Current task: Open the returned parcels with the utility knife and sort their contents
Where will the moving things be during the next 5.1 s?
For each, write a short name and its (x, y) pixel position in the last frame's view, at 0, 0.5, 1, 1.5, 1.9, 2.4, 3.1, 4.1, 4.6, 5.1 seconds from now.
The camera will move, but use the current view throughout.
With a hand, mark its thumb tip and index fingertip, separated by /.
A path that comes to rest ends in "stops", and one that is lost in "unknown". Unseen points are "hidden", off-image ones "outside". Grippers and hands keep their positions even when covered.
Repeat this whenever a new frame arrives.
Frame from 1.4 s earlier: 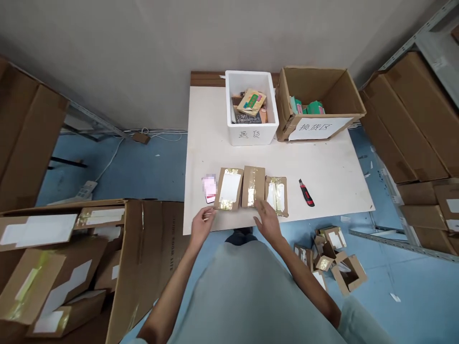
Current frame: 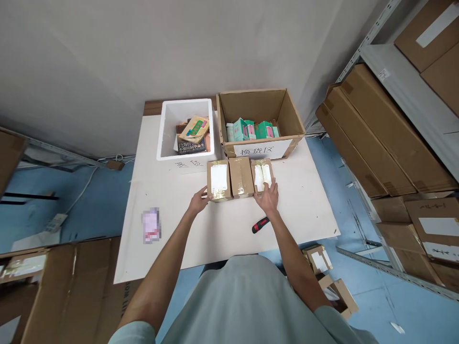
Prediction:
taped cardboard parcel with several white labels: (263, 177) (272, 184) (208, 240) (194, 254) (200, 250) (192, 253) (194, 247) (210, 242) (217, 239) (202, 245)
left hand: (214, 195)/(209, 186) (211, 208)/(208, 201) (173, 250)/(174, 233) (174, 271)/(179, 249) (180, 271)/(184, 253) (170, 262)/(176, 248) (176, 271)/(176, 249) (191, 264)/(188, 246) (212, 263)/(213, 243) (184, 262)/(188, 249)
right hand: (257, 195)/(265, 184) (269, 197)/(280, 188) (222, 267)/(222, 242) (220, 264)/(208, 250) (215, 263)/(227, 242) (211, 253)/(221, 240) (216, 259)/(221, 247) (235, 237)/(239, 237) (244, 233)/(247, 235) (226, 240)/(228, 242)

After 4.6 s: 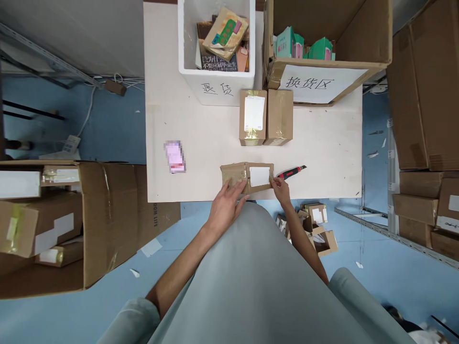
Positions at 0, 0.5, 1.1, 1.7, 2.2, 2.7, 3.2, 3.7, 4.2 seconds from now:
taped cardboard parcel with several white labels: (247, 178) (230, 180) (211, 184) (232, 179) (226, 178) stops
cardboard parcel with white label and yellow tape: (252, 118) (252, 118) (252, 118) (252, 118) (252, 118) (250, 118) (264, 122) (268, 119) (268, 119)
plain brown taped cardboard parcel: (280, 118) (280, 118) (280, 118) (280, 118) (280, 118) (277, 117) (292, 122) (294, 119) (294, 119)
red and black utility knife: (290, 173) (290, 173) (290, 173) (290, 173) (290, 173) (290, 173) (290, 173) (290, 179) (271, 182)
left hand: (247, 196)/(247, 179) (214, 192)/(215, 183) (188, 186)/(190, 185) (212, 182)/(213, 179) (205, 173)/(197, 165) (244, 134)/(240, 132) (257, 136)/(254, 134) (209, 171)/(202, 161) (208, 181)/(211, 173)
right hand: (271, 178)/(271, 181) (252, 181)/(254, 183) (210, 194)/(213, 193) (255, 179)/(253, 183) (257, 168)/(257, 167) (284, 132)/(285, 129) (293, 142)/(295, 139) (285, 176)/(289, 174) (272, 183)/(278, 178)

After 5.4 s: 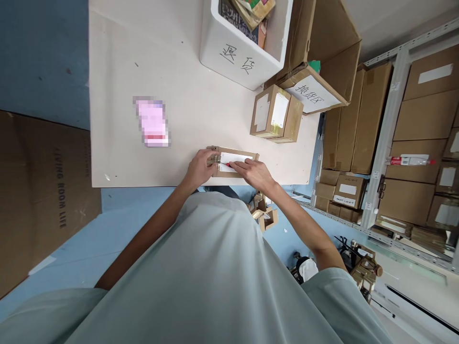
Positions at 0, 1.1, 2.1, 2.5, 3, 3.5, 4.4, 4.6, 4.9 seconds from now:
taped cardboard parcel with several white labels: (235, 162) (235, 162) (235, 162) (233, 162) (224, 161) (242, 160) stops
red and black utility knife: (235, 166) (267, 165) (269, 165) (256, 171) (257, 166) (274, 162) (240, 177) (237, 177) (231, 172)
left hand: (215, 165)/(220, 155) (216, 161)/(215, 153) (217, 161)/(213, 152) (214, 161)/(210, 152) (194, 162)/(191, 151) (220, 167)/(221, 156) (229, 154)/(227, 150) stops
right hand: (242, 170)/(229, 164) (271, 170)/(261, 167) (269, 168)/(256, 163) (251, 174)/(247, 169) (251, 167)/(245, 165) (269, 167)/(263, 161) (240, 183)/(238, 169) (238, 183)/(238, 171) (237, 183)/(235, 168)

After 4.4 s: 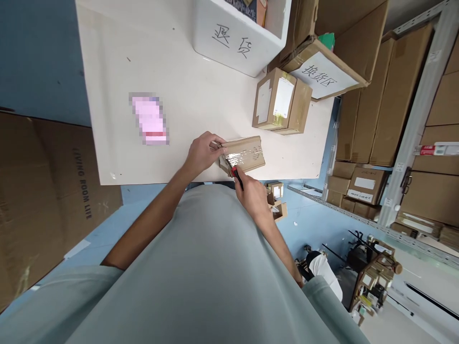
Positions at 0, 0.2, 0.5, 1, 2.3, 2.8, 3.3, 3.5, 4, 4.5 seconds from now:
taped cardboard parcel with several white labels: (241, 155) (241, 156) (240, 155) (240, 155) (238, 147) (237, 148) (235, 149) (235, 148) (234, 148) (224, 151)
red and black utility knife: (236, 175) (233, 174) (227, 168) (230, 186) (257, 157) (259, 153) (257, 152) (256, 152) (260, 166) (250, 153)
left hand: (227, 150)/(225, 145) (227, 150)/(225, 146) (224, 149)/(223, 146) (222, 147)/(222, 146) (254, 151)/(253, 148) (251, 152)/(252, 149) (251, 151)/(251, 149) (251, 151)/(251, 149) (247, 153)/(245, 149) (217, 160)/(213, 145)
right hand: (237, 180)/(237, 165) (236, 180)/(237, 167) (235, 180)/(233, 164) (235, 195)/(232, 192) (261, 164)/(257, 152) (262, 162)/(259, 149) (262, 161)/(258, 147) (261, 163)/(256, 150) (267, 175)/(261, 166) (250, 150)/(247, 148)

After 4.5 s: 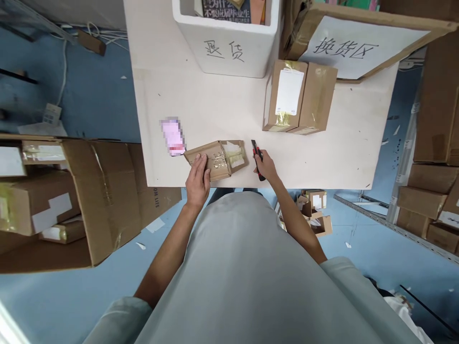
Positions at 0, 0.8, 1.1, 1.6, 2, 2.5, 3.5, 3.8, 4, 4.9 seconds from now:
taped cardboard parcel with several white labels: (217, 160) (238, 160) (238, 161) (237, 160) (238, 159) (239, 159) (242, 161) (243, 162) (247, 166) (238, 163)
red and black utility knife: (257, 159) (270, 168) (248, 165) (229, 162) (225, 161) (261, 160) (273, 163) (274, 166) (278, 171) (271, 167)
left hand: (208, 170)/(207, 154) (216, 165)/(213, 156) (218, 166)/(218, 158) (217, 166)/(219, 158) (216, 166)/(220, 158) (216, 166)/(219, 158) (219, 164)/(221, 158) (220, 164)/(222, 158) (223, 165)/(226, 159) (217, 165)/(219, 160)
right hand: (256, 155)/(255, 153) (267, 164)/(269, 160) (249, 169)/(248, 160) (239, 166)/(232, 160) (235, 163)/(230, 159) (267, 162)/(263, 160) (284, 167)/(277, 168) (288, 170)/(277, 166) (294, 178)/(281, 172) (275, 171)/(272, 166)

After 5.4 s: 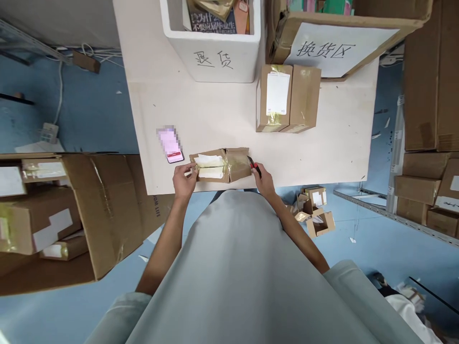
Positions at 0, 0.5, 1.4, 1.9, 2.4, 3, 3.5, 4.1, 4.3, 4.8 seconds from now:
taped cardboard parcel with several white labels: (220, 165) (237, 161) (230, 162) (228, 162) (228, 163) (235, 163) (240, 159) (243, 165) stops
red and black utility knife: (255, 167) (260, 161) (222, 175) (216, 175) (230, 171) (247, 166) (253, 164) (248, 176) (248, 177) (244, 177)
left hand: (196, 169)/(195, 165) (221, 170)/(223, 163) (215, 155)/(215, 152) (213, 155)/(217, 152) (213, 156)/(217, 155) (224, 170)/(219, 145) (222, 167)/(225, 141) (229, 170)/(232, 146) (233, 168)/(235, 146) (232, 168)/(235, 148)
right hand: (255, 169)/(251, 165) (260, 164)/(255, 158) (220, 180)/(224, 168) (216, 181)/(222, 172) unknown

